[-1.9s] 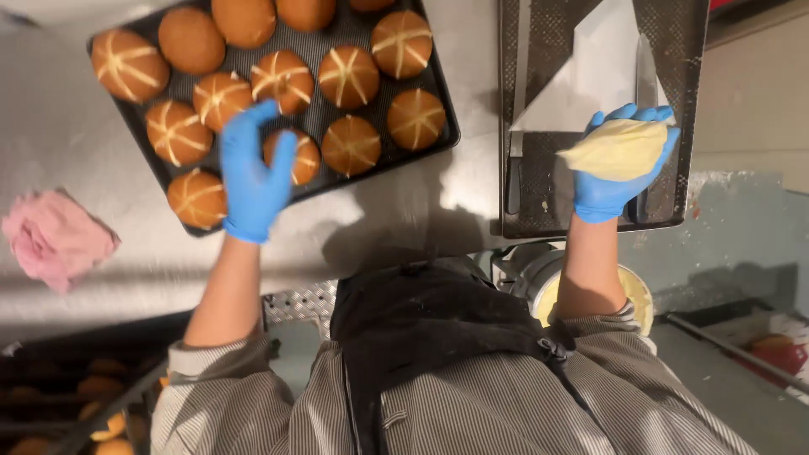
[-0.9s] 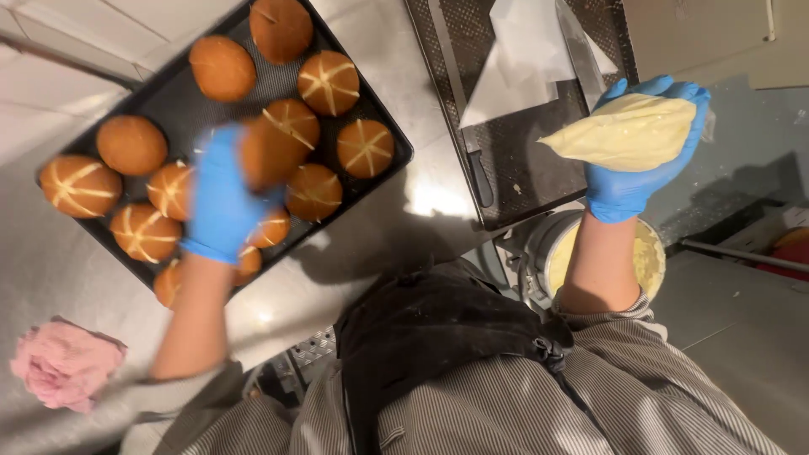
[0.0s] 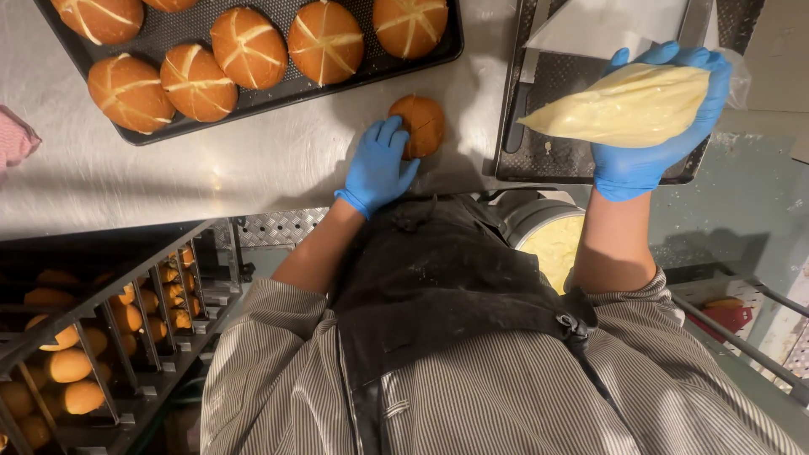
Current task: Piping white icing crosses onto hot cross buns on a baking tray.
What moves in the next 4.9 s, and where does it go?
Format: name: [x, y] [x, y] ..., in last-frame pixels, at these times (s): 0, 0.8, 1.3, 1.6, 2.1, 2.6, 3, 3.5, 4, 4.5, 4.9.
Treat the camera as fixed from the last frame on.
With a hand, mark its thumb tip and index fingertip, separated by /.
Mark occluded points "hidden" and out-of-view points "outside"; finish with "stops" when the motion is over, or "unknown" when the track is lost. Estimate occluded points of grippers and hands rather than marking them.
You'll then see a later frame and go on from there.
piping bag of pale icing: [628, 106] [480, 123] [459, 141] [447, 153] [442, 153] [465, 154] [472, 155] [469, 154] [499, 146] [526, 128] [467, 155]
round brown bun: [416, 125] [416, 124] [418, 129] [418, 133] [418, 134] [425, 138] [431, 146] [434, 143] [434, 147] [427, 152] [425, 153]
left hand: [414, 163]/[404, 135] [414, 174]/[416, 146] [401, 178]/[400, 161] [379, 138]/[393, 96] [381, 136]/[410, 102] [386, 143]/[410, 120] [392, 170]/[412, 149] [394, 171]/[401, 149] [404, 141]/[431, 118] [393, 171]/[412, 144] [395, 179]/[411, 147]
right hand: [710, 88]/[705, 62] [513, 97]/[490, 102] [488, 133]/[470, 138] [468, 143]/[459, 159] [461, 137]/[455, 159] [493, 135]/[478, 143] [501, 140]/[486, 151] [497, 137]/[482, 146] [552, 99]/[522, 121] [595, 91]/[569, 101] [503, 137]/[482, 147]

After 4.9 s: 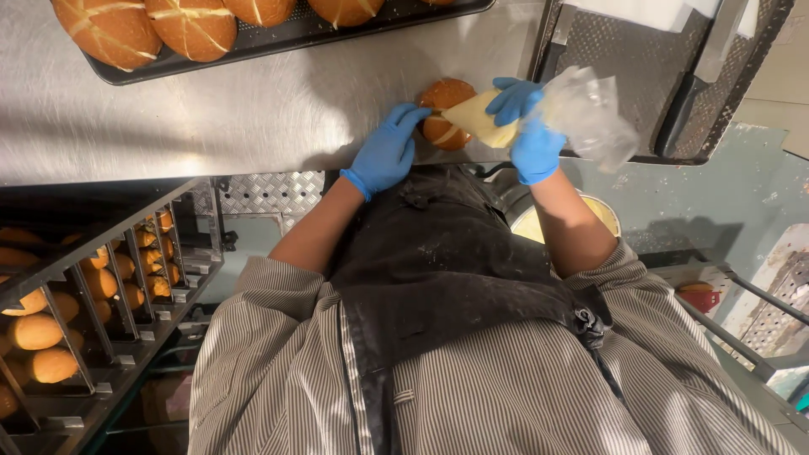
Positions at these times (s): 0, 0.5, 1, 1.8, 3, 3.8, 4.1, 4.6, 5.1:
piping bag of pale icing: [496, 118] [481, 117] [498, 119] [477, 122] [497, 148] [477, 148] [505, 163] [458, 160] [477, 163]
round brown bun: [446, 114] [447, 111] [452, 111] [450, 122] [442, 126] [441, 128] stops
left hand: [407, 143]/[427, 108] [406, 149]/[412, 116] [413, 115]/[445, 85] [400, 139]/[412, 108] [399, 148]/[419, 120] [394, 124]/[433, 100] [392, 138]/[419, 128] [395, 151]/[416, 122] [408, 118]/[439, 102]
right hand: [540, 98]/[512, 110] [517, 103]/[496, 115] [533, 102]/[513, 108] [507, 102]/[489, 107] [559, 136]/[526, 146] [516, 129]/[502, 133] [576, 154]/[544, 163] [485, 161]/[471, 159] [526, 158]/[511, 161]

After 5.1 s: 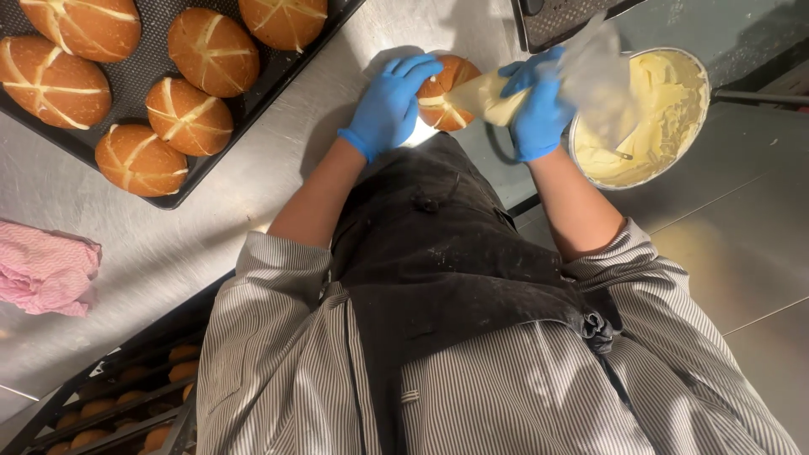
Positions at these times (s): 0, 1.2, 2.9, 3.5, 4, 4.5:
piping bag of pale icing: [498, 99] [467, 109] [682, 5] [680, 33] [654, 30] [657, 18]
round brown bun: [447, 92] [438, 96] hidden outside outside hidden
round brown bun: hidden hidden outside outside outside [274, 53]
left hand: [409, 97]/[430, 63] [408, 132]/[402, 96] unknown
right hand: [546, 63]/[532, 76] [495, 103]/[482, 116] outside/[725, 1] [749, 23]/[728, 17] [765, 13]/[704, 19] outside

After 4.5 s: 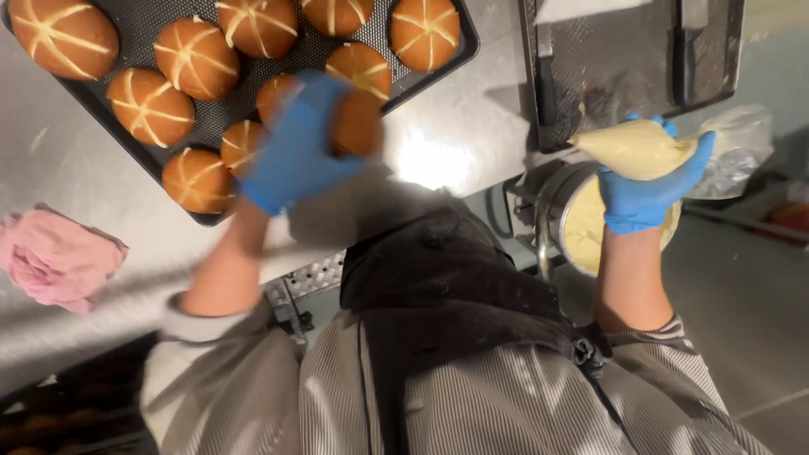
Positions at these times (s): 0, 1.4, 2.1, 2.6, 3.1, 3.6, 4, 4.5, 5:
piping bag of pale icing: [638, 149] [507, 143] [472, 168] [488, 163] [483, 168] [494, 160] [549, 122] [497, 179] [484, 174]
round brown bun: [355, 124] [449, 167] [445, 168] [456, 172] [460, 168] [463, 170] [464, 176] [461, 178] [457, 176]
left hand: [363, 160]/[346, 90] [460, 205]/[446, 181] [437, 207]/[430, 195] [426, 189]/[437, 161] [444, 214]/[441, 192] [432, 190]/[443, 157] [443, 204]/[447, 182] [449, 215]/[446, 187] [433, 213]/[426, 190]
right hand: [716, 137]/[669, 134] [545, 105]/[522, 120] [495, 154]/[479, 163] [505, 145]/[486, 144] [506, 154]/[487, 160] [519, 127]/[502, 144] [604, 79]/[578, 98] [521, 160]/[508, 174] [504, 150]/[493, 164]

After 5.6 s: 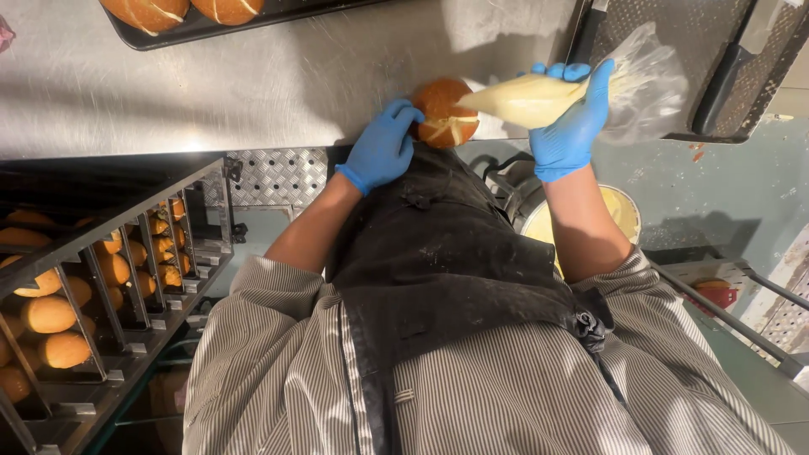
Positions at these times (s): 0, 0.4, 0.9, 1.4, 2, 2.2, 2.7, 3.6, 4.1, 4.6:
piping bag of pale icing: [535, 100] [483, 120] [460, 120] [555, 91] [505, 110] [476, 109] [458, 110] [520, 102] [444, 107] [513, 100]
round brown bun: [445, 112] [441, 111] [438, 109] [443, 108] [441, 103] [440, 103] [438, 103] [436, 102] [429, 103] [439, 103]
left hand: [406, 139]/[420, 116] [413, 147]/[417, 113] [401, 143]/[398, 116] [400, 122]/[426, 97] [418, 146]/[420, 104] [424, 151]/[419, 104] [409, 143]/[400, 104] [408, 147]/[418, 98] [400, 141]/[397, 104] [426, 127]/[416, 103]
right hand: [614, 65]/[574, 78] [531, 100]/[502, 120] [495, 109]/[474, 120] [648, 32]/[604, 59] [567, 70]/[532, 104] [528, 84]/[495, 109] [488, 87]/[471, 106] [573, 61]/[542, 89] [469, 86]/[456, 109] [579, 59]/[544, 88]

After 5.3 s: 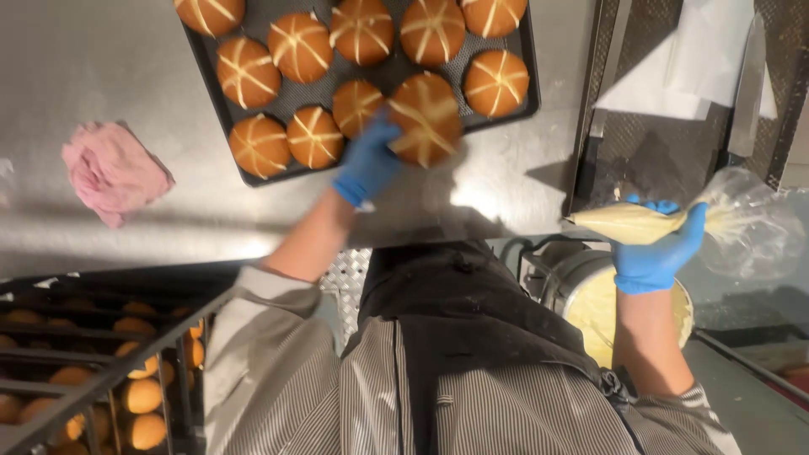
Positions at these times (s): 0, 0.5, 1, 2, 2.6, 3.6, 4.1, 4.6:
piping bag of pale icing: [635, 224] [619, 219] [617, 232] [602, 196] [529, 189] [486, 192] [507, 191] [492, 190]
round brown bun: [423, 119] outside outside hidden hidden hidden hidden hidden
round brown bun: hidden outside outside [480, 192] [475, 185] [470, 183] [480, 190] [477, 186]
left hand: [392, 130]/[405, 101] outside outside [489, 228]/[478, 186] [477, 230]/[466, 203] [449, 212]/[444, 195] [451, 223]/[463, 198] [453, 218]/[444, 187]
right hand: [704, 208]/[670, 217] [694, 210]/[655, 220] [684, 232]/[650, 236] [640, 170]/[620, 175] [564, 160]/[546, 168] [503, 167]/[491, 184] [531, 168]/[518, 183] [509, 168]/[498, 180]

